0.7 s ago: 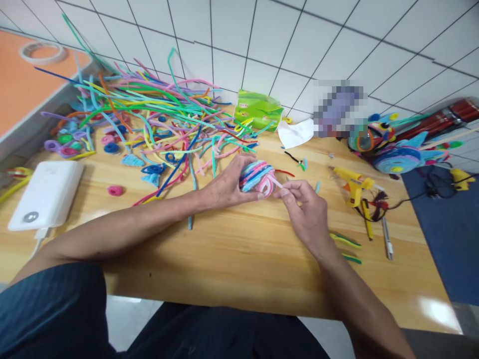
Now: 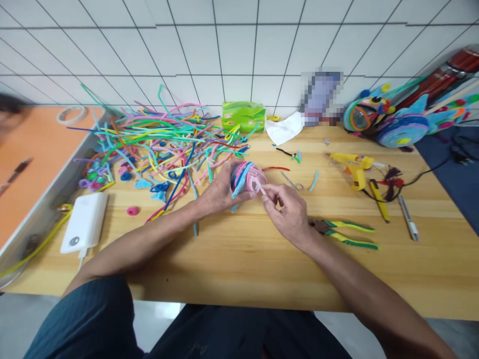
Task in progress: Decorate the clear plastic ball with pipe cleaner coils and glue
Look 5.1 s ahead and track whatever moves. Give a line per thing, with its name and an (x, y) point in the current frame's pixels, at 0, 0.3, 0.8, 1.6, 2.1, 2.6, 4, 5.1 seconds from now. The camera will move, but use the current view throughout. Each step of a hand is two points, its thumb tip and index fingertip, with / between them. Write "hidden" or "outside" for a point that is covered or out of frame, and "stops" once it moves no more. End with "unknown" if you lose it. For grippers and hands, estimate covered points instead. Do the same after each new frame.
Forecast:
clear plastic ball decorated with pink and blue pipe cleaners: (247, 181) (248, 182) (248, 183) (244, 184) (253, 183) (242, 179) (234, 201) (245, 190)
short light pink pipe cleaner: (262, 190) (261, 192) (259, 191) (256, 191) (263, 186) (265, 169) (248, 187) (259, 194)
left hand: (257, 198)/(245, 163) (256, 198)/(248, 162) (241, 186)/(248, 166) (254, 185)/(254, 167) (256, 186)/(251, 164) (237, 177)/(237, 165) (226, 176)/(244, 185) (248, 197)/(239, 176)
right hand: (267, 195)/(259, 190) (265, 196)/(255, 190) (266, 196)/(254, 192) (261, 194)/(261, 195) (269, 186)/(270, 188) (282, 179)/(283, 171) (272, 186)/(270, 183) (267, 192)/(264, 193)

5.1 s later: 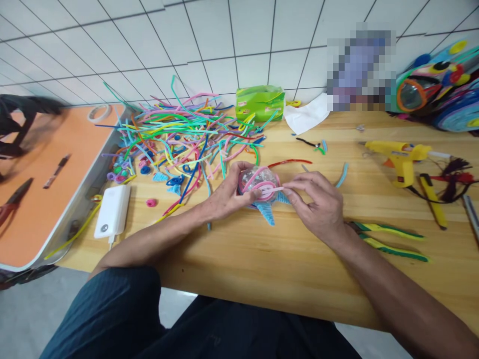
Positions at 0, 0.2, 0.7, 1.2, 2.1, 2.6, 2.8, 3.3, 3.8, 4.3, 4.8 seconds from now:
clear plastic ball decorated with pink and blue pipe cleaners: (260, 185) (260, 186) (260, 185) (260, 184) (260, 184) (260, 182) (261, 183) (274, 187) stops
short light pink pipe cleaner: (275, 189) (276, 190) (276, 189) (274, 195) (273, 197) (276, 190) (275, 190) (275, 191) (268, 203) (265, 204) (271, 201)
left hand: (263, 193)/(254, 170) (263, 194)/(255, 168) (263, 194)/(254, 166) (266, 197)/(253, 167) (267, 197)/(251, 168) (266, 195)/(251, 166) (263, 192)/(253, 166) (263, 193)/(258, 186) (272, 206)/(262, 208) (268, 203)/(261, 207) (271, 195)/(265, 200)
right hand: (285, 188)/(281, 189) (285, 189)/(280, 191) (284, 194)/(274, 194) (278, 198)/(271, 195) (275, 203)/(268, 194) (286, 198)/(272, 187) (287, 197)/(272, 187) (288, 201)/(273, 188) (273, 208)/(258, 200) (274, 210)/(258, 205) (279, 204)/(273, 201)

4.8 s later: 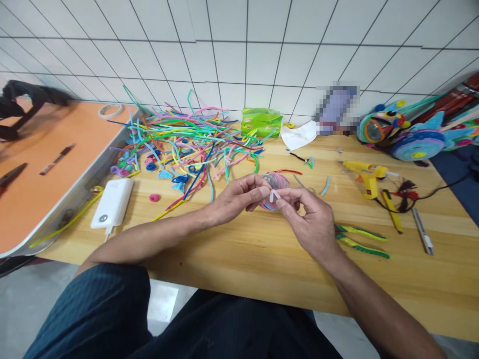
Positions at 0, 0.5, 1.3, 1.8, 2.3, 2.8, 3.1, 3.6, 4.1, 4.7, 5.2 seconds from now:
clear plastic ball decorated with pink and blue pipe cleaners: (275, 187) (275, 187) (275, 187) (275, 187) (264, 180) (272, 197) (265, 201) (270, 194) stops
short light pink pipe cleaner: (273, 195) (274, 202) (274, 204) (273, 205) (302, 190) (297, 192) (301, 189) (283, 196) (280, 196) (277, 196) (276, 198)
left hand: (276, 188)/(267, 195) (278, 198)/(275, 199) (280, 201)/(272, 201) (278, 208)/(266, 211) (279, 165)/(280, 158) (292, 188)/(294, 167) (280, 207)/(284, 189) (274, 189)/(282, 180) (274, 196)/(281, 179) (277, 199)/(278, 184) (275, 194)/(274, 179)
right hand: (279, 200)/(274, 197) (277, 202)/(275, 206) (278, 202)/(277, 208) (282, 204)/(276, 209) (304, 191)/(302, 193) (301, 192)/(298, 194) (303, 191)/(301, 192) (290, 199)/(284, 201) (285, 197)/(282, 198) (283, 200)/(279, 198) (282, 203)/(276, 201)

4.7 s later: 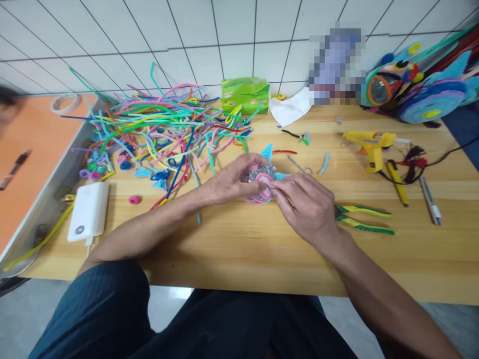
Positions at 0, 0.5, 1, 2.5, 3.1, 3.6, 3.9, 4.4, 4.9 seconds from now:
clear plastic ball decorated with pink and blue pipe cleaners: (259, 183) (257, 181) (258, 181) (256, 178) (255, 177) (255, 177) (252, 178) (261, 166) (258, 166)
left hand: (267, 187)/(268, 168) (265, 181)/(264, 164) (266, 183)/(264, 164) (265, 184)/(259, 181) (264, 185)/(262, 176) (262, 185)/(261, 158) (258, 185)/(254, 158) (263, 206)/(247, 136) (269, 198)/(240, 132)
right hand: (274, 188)/(269, 186) (274, 191)/(266, 190) (278, 191)/(261, 183) (268, 194)/(262, 190) (268, 195)/(262, 188) (266, 195)/(260, 188) (266, 198)/(256, 190) (274, 202)/(266, 205) (278, 195)/(273, 195)

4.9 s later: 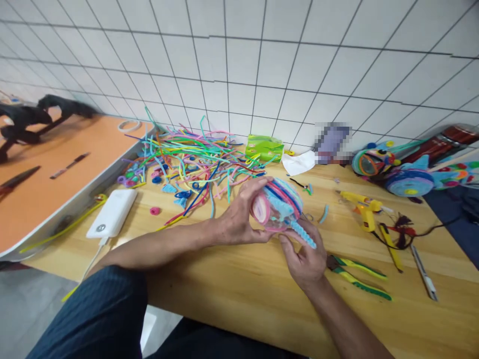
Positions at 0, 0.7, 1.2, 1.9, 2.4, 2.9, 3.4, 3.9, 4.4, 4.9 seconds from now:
clear plastic ball decorated with pink and blue pipe cleaners: (276, 206) (270, 204) (271, 204) (269, 200) (267, 208) (267, 207) (267, 209) (274, 212) (286, 206) (286, 206)
short light pink pipe cleaner: hidden hidden hidden (281, 223) (280, 221) (277, 218) (277, 218) (278, 219) (282, 223) (292, 228)
left hand: (277, 235)/(268, 182) (280, 231)/(269, 176) (279, 226)/(269, 177) (277, 218)/(266, 178) (272, 212)/(266, 193) (273, 212)/(267, 195) (272, 210)/(265, 192) (273, 223)/(276, 221) (275, 221)/(272, 223) (278, 230)/(275, 228)
right hand: (284, 233)/(281, 232) (283, 233)/(286, 226) (282, 233)/(285, 226) (280, 229)/(277, 219) (283, 226)/(277, 215) (282, 226)/(275, 214) (282, 225)/(275, 216) (285, 225)/(276, 218) (291, 224)/(286, 218) (364, 255)/(368, 246)

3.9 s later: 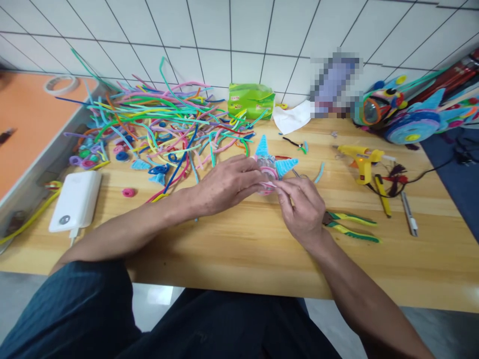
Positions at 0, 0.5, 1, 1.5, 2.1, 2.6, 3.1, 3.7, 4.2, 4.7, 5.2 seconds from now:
clear plastic ball decorated with pink and blue pipe cleaners: (266, 176) (280, 166) stops
short light pink pipe cleaner: (270, 183) (275, 186) (287, 191) (287, 186) (284, 186) (283, 172) (275, 168) (276, 174) (279, 177) stops
pliers with yellow and green handles: (338, 221) (338, 221) (338, 221) (338, 221) (326, 243) (300, 224) (293, 200) (287, 194) stops
left hand: (265, 188)/(269, 186) (268, 185)/(264, 189) (272, 195)/(268, 193) (272, 191)/(269, 190) (270, 192)/(268, 191) (264, 177)/(265, 181) (260, 170)/(258, 173) (262, 179)/(259, 181) (263, 181)/(262, 183) stops
right hand: (279, 188)/(268, 182) (286, 187)/(280, 181) (358, 207)/(361, 198) (367, 229)/(356, 215) (332, 258)/(337, 234) (295, 241)/(295, 241) (291, 221)/(296, 227) (282, 212)/(288, 214) (282, 209)/(287, 214) (281, 208)/(287, 211) (281, 212)/(283, 209)

